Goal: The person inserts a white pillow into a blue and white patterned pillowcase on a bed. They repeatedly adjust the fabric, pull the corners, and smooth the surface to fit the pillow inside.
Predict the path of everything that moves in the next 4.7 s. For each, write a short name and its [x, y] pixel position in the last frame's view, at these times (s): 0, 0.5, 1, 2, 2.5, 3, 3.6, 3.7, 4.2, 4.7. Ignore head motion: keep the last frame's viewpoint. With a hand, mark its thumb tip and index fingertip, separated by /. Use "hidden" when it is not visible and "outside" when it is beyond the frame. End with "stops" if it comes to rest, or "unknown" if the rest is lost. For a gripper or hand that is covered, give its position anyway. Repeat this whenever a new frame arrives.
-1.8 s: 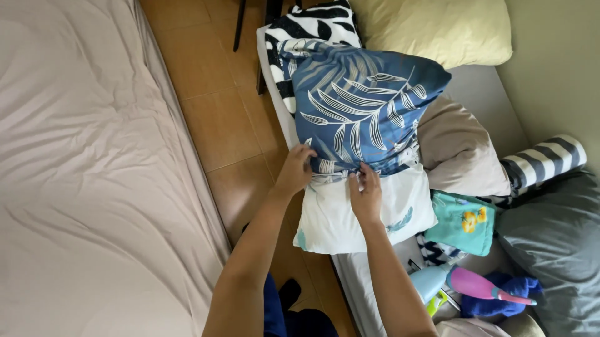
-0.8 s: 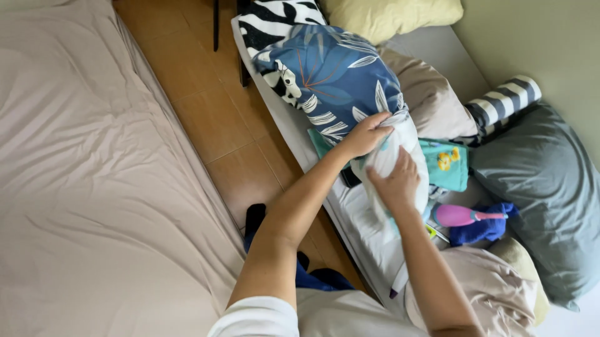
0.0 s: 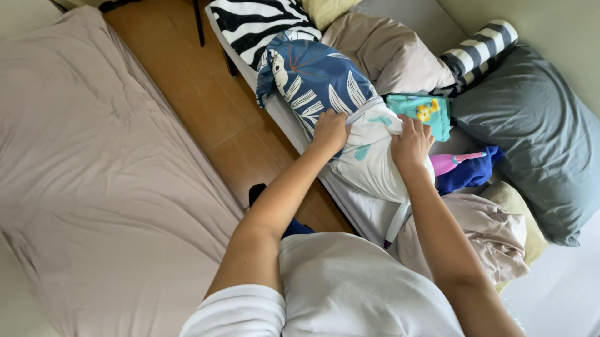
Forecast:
blue leaf-patterned pillowcase: [317, 80] [322, 75] [319, 76] [313, 78] [329, 66] [324, 68] [312, 45] [313, 42] [292, 56] [314, 42]
white pillow with teal feather print: [375, 154] [382, 147] [384, 155] [374, 154] [371, 159] [376, 145] [369, 122] [366, 117] [351, 143] [397, 129]
left hand: [352, 130]/[345, 119] [350, 114]/[350, 116] [385, 125]/[384, 127] [366, 113]/[366, 111] [397, 114]/[397, 113] [379, 105]/[384, 107] [337, 105]/[333, 91] [336, 87]/[332, 79] [362, 77]/[361, 76] [396, 89]/[396, 89]
right hand: [395, 137]/[399, 116] [352, 139]/[366, 120] [346, 140]/[344, 133] [368, 144]/[378, 136] [366, 137]/[366, 140] [346, 158]/[379, 130] [378, 104]/[377, 98] [375, 98]/[375, 94] [351, 120]/[352, 114] [383, 107]/[386, 104]

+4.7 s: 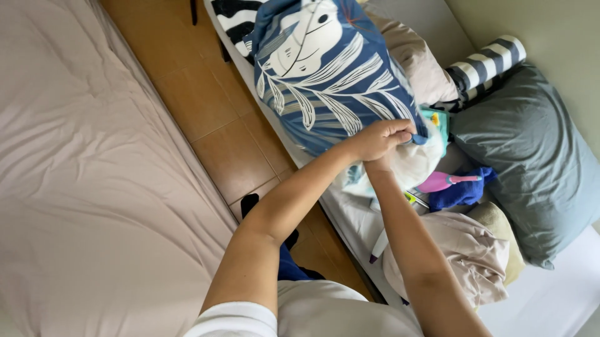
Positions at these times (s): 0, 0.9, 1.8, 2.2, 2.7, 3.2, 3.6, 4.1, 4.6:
blue leaf-patterned pillowcase: [328, 75] [315, 106] [359, 93] [360, 91] [355, 86] [340, 94] [361, 88] [362, 98] [371, 109]
white pillow with teal feather print: [398, 161] [387, 172] [357, 175] [366, 178] [364, 178] [360, 195] [356, 185] [360, 187] [367, 197]
left hand: [410, 139]/[410, 139] [393, 145]/[382, 134] [403, 168]/[404, 166] [364, 146]/[367, 142] [355, 145]/[358, 140] [386, 138]/[392, 137] [401, 152]/[402, 149] [346, 156]/[350, 148] [365, 170]/[366, 167]
right hand: [387, 137]/[391, 134] [386, 169]/[402, 158] [396, 163]/[394, 152] [406, 148]/[402, 146] [400, 163]/[414, 156] [394, 161]/[403, 151] [414, 158]/[416, 155] [398, 186]/[416, 182] [345, 194]/[370, 184]

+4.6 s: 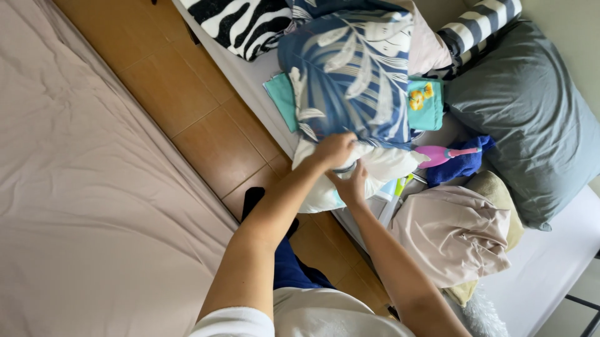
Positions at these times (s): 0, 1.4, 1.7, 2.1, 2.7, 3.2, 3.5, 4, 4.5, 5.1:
blue leaf-patterned pillowcase: [352, 77] [347, 66] [351, 62] [354, 53] [350, 30] [368, 55] [331, 59] [329, 57] [332, 65] [321, 61]
white pillow with teal feather print: [356, 170] [373, 160] [376, 160] [385, 146] [377, 131] [354, 162] [358, 158] [368, 154] [364, 165] [362, 158]
left hand: [352, 143]/[352, 139] [347, 142]/[347, 135] [363, 140]/[359, 132] [353, 104]/[344, 105] [343, 80]/[340, 72] [391, 115]/[396, 108] [390, 127]/[385, 116] [374, 113]/[376, 105] [388, 120]/[402, 104] [384, 104]/[383, 104]
right hand: [333, 170]/[358, 156] [344, 171]/[365, 143] [378, 153]/[389, 143] [414, 139]/[414, 132] [403, 137]/[411, 128] [362, 117]/[371, 105] [377, 118]/[381, 110] [385, 160]/[418, 139] [371, 149]/[373, 140] [370, 149]/[373, 139]

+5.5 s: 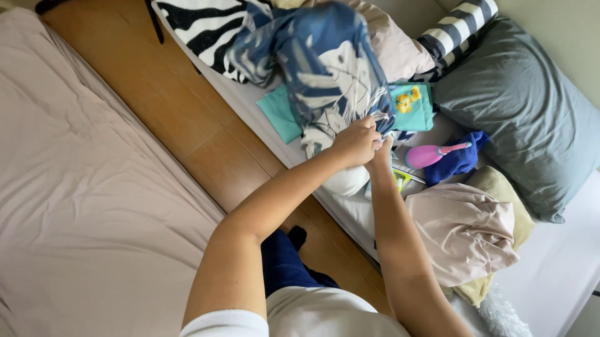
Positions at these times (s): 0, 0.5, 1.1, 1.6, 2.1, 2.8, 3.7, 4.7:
blue leaf-patterned pillowcase: [328, 70] [329, 75] [327, 81] [311, 66] [320, 84] [334, 84] [311, 91] [310, 86]
white pillow with teal feather print: [343, 171] [334, 175] [328, 176] [316, 168] [324, 177] [354, 173] [365, 169] [341, 161]
left hand: [377, 148]/[374, 148] [342, 149]/[346, 137] [298, 141]/[307, 132] [316, 122]/[316, 114] [326, 147]/[328, 145] [309, 148]/[309, 148] [338, 141]/[340, 139] [295, 138]/[300, 132]
right hand: [371, 135]/[369, 134] [364, 145]/[366, 131] [347, 157]/[356, 146] [366, 131]/[371, 129] [376, 154]/[380, 148] [293, 188]/[323, 161] [353, 150]/[355, 137] [356, 168]/[378, 147]

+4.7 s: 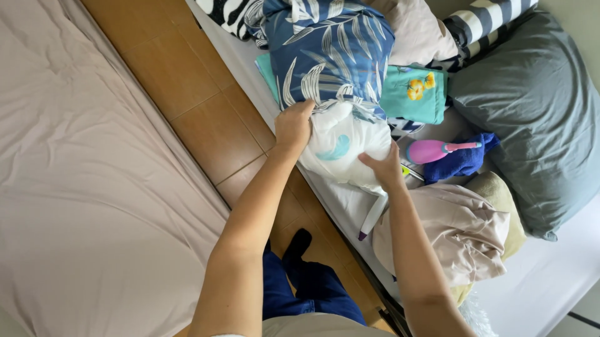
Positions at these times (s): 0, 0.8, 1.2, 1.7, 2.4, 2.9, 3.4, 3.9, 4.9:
blue leaf-patterned pillowcase: [328, 56] [303, 38] [307, 37] [303, 26] [365, 41] [295, 20] outside outside outside
white pillow with teal feather print: [347, 145] [274, 113] [275, 114] [287, 102] [278, 55] [217, 53] [211, 21] outside outside
left hand: [303, 112]/[308, 106] [314, 141]/[325, 108] [310, 140]/[323, 119] [326, 124]/[332, 107] [326, 84]/[333, 71] [255, 77]/[253, 70] [250, 21]/[252, 27] outside outside
right hand: [362, 155]/[388, 136] [361, 104]/[362, 96] [342, 115]/[344, 108] [373, 90]/[360, 89] [359, 87]/[346, 79] [275, 51]/[264, 49] [277, 36]/[280, 30] [260, 7]/[270, 3] outside

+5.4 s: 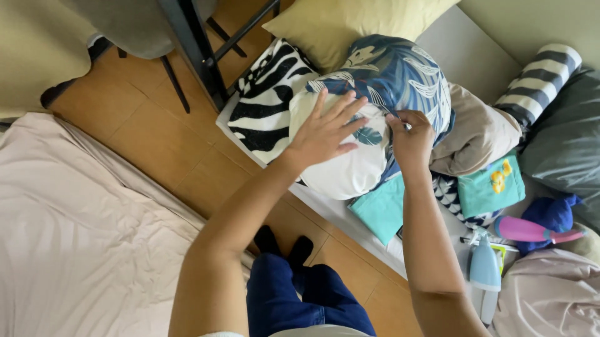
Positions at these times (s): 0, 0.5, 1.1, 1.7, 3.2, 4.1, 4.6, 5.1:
blue leaf-patterned pillowcase: [401, 86] [396, 84] [382, 112] [363, 102] [377, 103] [383, 116] [371, 121] [369, 121]
white pillow with teal feather print: [339, 145] [322, 132] [293, 130] [289, 140] [320, 184] [311, 178] [306, 189] [300, 187]
left hand: [357, 146]/[363, 120] [347, 127]/[347, 111] [310, 115]/[308, 106] [327, 117]/[326, 118] [349, 174]/[350, 171] [340, 188]/[345, 194] [335, 189]/[339, 193] [326, 198]/[330, 204]
right hand: [391, 117]/[396, 115] [387, 115]/[380, 117] [328, 133]/[321, 137] [326, 173]/[325, 181] [336, 190]/[342, 185] [334, 174]/[336, 163] [360, 224]/[356, 218] [369, 207]/[357, 206]

